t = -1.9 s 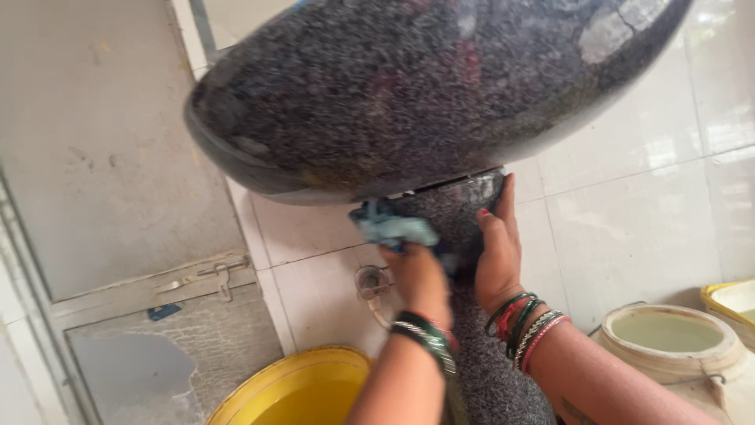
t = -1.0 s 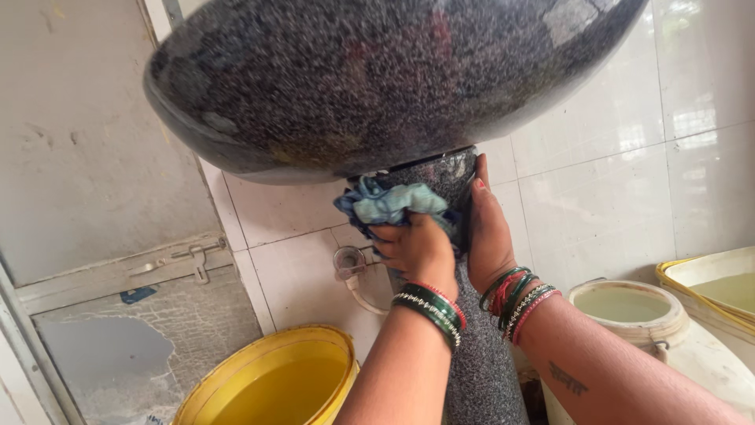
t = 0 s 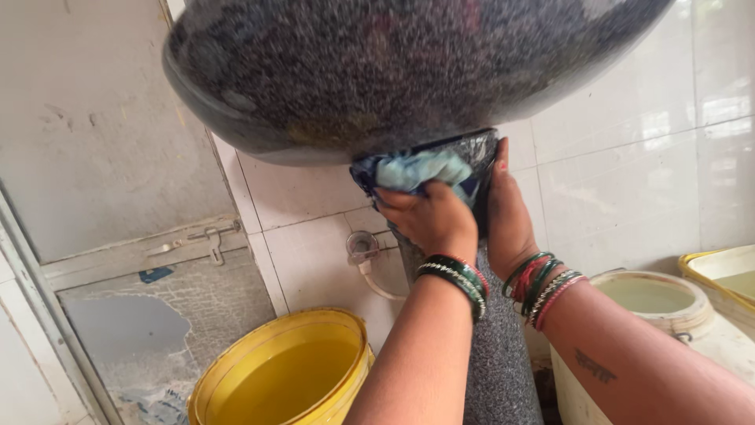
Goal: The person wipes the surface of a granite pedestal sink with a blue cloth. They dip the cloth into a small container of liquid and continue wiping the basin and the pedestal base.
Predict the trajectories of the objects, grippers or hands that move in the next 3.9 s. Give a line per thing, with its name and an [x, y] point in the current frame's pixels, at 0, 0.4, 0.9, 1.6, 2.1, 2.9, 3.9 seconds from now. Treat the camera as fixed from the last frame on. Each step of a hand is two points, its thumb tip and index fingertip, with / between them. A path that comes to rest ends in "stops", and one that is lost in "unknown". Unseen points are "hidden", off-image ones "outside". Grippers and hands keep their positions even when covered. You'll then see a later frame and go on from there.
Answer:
blue patterned cloth: [415, 175] [415, 273] [411, 195] [433, 270] [426, 220] [445, 283] [466, 170]
left hand: [421, 178]/[379, 188] [416, 269]/[402, 262] [426, 193]/[389, 210] [442, 266]/[417, 273] [449, 230]/[396, 231] [440, 265]/[443, 267] [404, 133]/[377, 13]
right hand: [504, 168]/[495, 143] [492, 175]/[500, 147] [497, 172]/[499, 145] [491, 180]/[498, 150] [479, 197]/[499, 164] [446, 302]/[456, 239] [431, 199]/[490, 151]

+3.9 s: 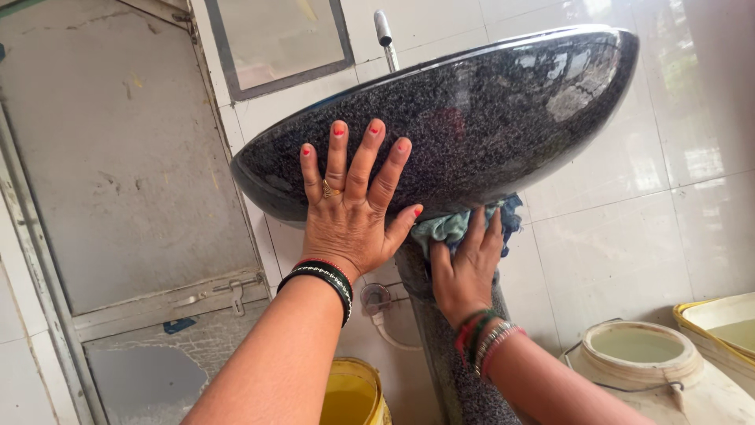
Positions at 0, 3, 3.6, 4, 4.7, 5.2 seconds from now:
blue patterned cloth: [466, 227] [469, 221] [463, 236] [437, 351] [435, 347] [438, 279]
left hand: [420, 205]/[405, 138] [406, 192]/[392, 147] [411, 195]/[396, 133] [413, 196]/[399, 135] [415, 198]/[401, 139] [419, 191]/[409, 133]
right hand: [439, 249]/[483, 212] [428, 257]/[489, 208] [424, 291]/[439, 236] [444, 398]/[424, 361] [435, 391]/[434, 364] [439, 343]/[415, 300]

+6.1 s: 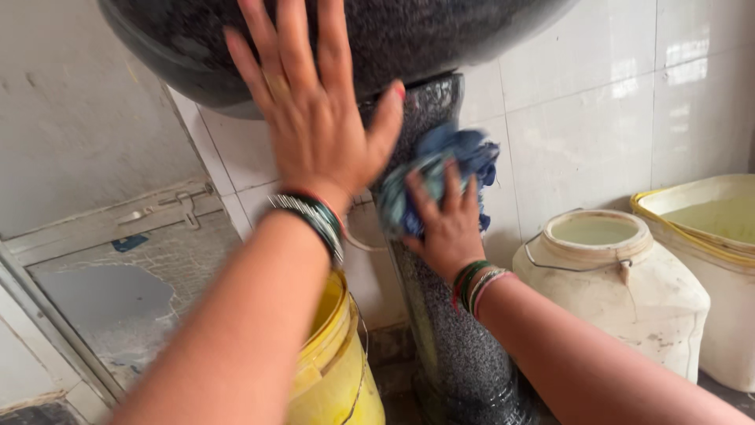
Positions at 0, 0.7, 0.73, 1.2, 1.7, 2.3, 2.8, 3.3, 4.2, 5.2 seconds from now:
blue patterned cloth: [439, 175] [468, 197] [468, 196] [480, 226] [483, 205] [479, 188] [472, 168] [479, 225] [468, 186] [474, 205]
left hand: [385, 97]/outside [449, 197]/[368, 186] stops
right hand: [402, 235]/[414, 171] [446, 221]/[472, 156] [448, 220]/[473, 159] [478, 205]/[468, 207] [486, 192]/[471, 197] [478, 176]/[468, 172] [469, 164]/[466, 160] [474, 209]/[478, 210] [456, 189]/[469, 172] [470, 202]/[473, 188]

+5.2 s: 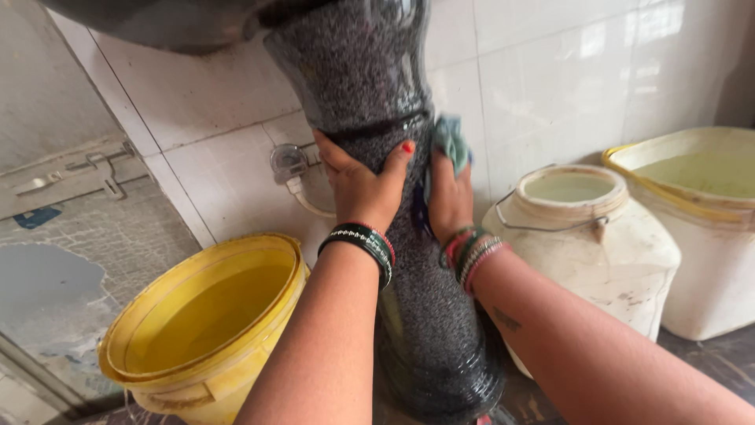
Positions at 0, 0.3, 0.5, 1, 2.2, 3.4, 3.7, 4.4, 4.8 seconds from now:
blue patterned cloth: [444, 159] [439, 163] [436, 128] [444, 187] [452, 207] [437, 133] [431, 143] [443, 169] [437, 121]
left hand: [410, 146]/[307, 134] [408, 147]/[307, 135] [405, 149]/[308, 136] [411, 144]/[308, 130] [412, 150]/[308, 134] [405, 149]/[306, 139] [397, 148]/[308, 147] [394, 149]/[314, 149] [394, 148]/[315, 150]
right hand: [439, 156]/[442, 138] [425, 162]/[442, 137] [430, 134]/[444, 98] [423, 186]/[426, 160] [459, 181]/[454, 186] [431, 156]/[439, 124] [428, 138]/[427, 114] [446, 154]/[430, 162] [434, 116]/[430, 113]

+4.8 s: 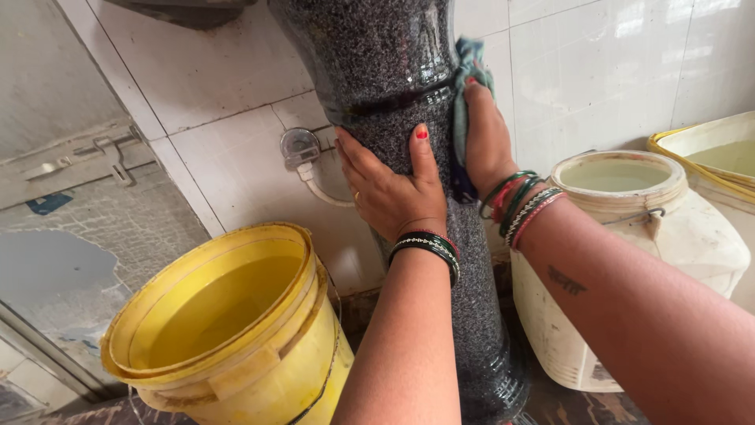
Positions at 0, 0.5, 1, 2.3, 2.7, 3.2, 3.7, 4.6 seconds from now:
blue patterned cloth: [468, 100] [473, 151] [481, 205] [477, 167] [459, 98] [475, 159] [431, 69] [356, 90]
left hand: [422, 128]/[334, 131] [423, 131]/[336, 132] [424, 129]/[334, 129] [423, 131]/[337, 131] [420, 137]/[341, 134] [418, 135]/[338, 130] [414, 163]/[339, 148] [359, 179]/[312, 126]
right hand: [466, 94]/[459, 92] [469, 157]/[469, 129] [492, 191]/[476, 195] [475, 163]/[466, 154] [457, 106]/[461, 69] [476, 160]/[467, 148] [389, 153]/[384, 82] [365, 187]/[340, 137]

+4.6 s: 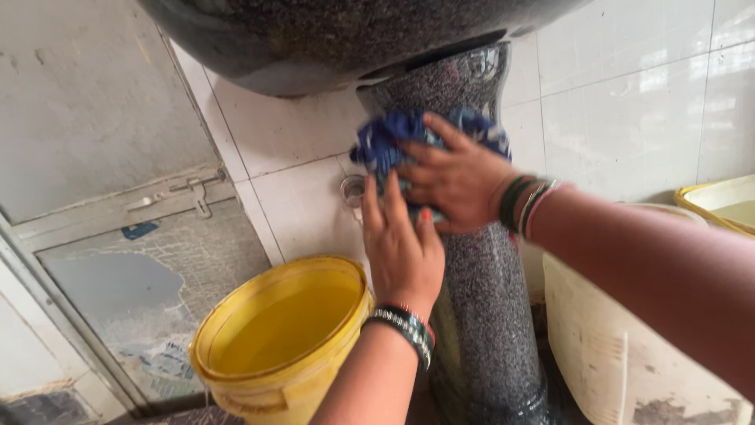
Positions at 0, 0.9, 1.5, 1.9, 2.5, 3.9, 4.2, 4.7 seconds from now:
blue patterned cloth: [419, 148] [436, 142] [473, 238] [489, 101] outside outside outside outside
left hand: [425, 216]/[392, 176] [436, 178]/[426, 132] [433, 254]/[423, 225] [442, 91]/outside unknown
right hand: [423, 221]/[403, 181] [432, 232]/[409, 191] [488, 304]/[446, 277] [469, 229]/[443, 175] unknown

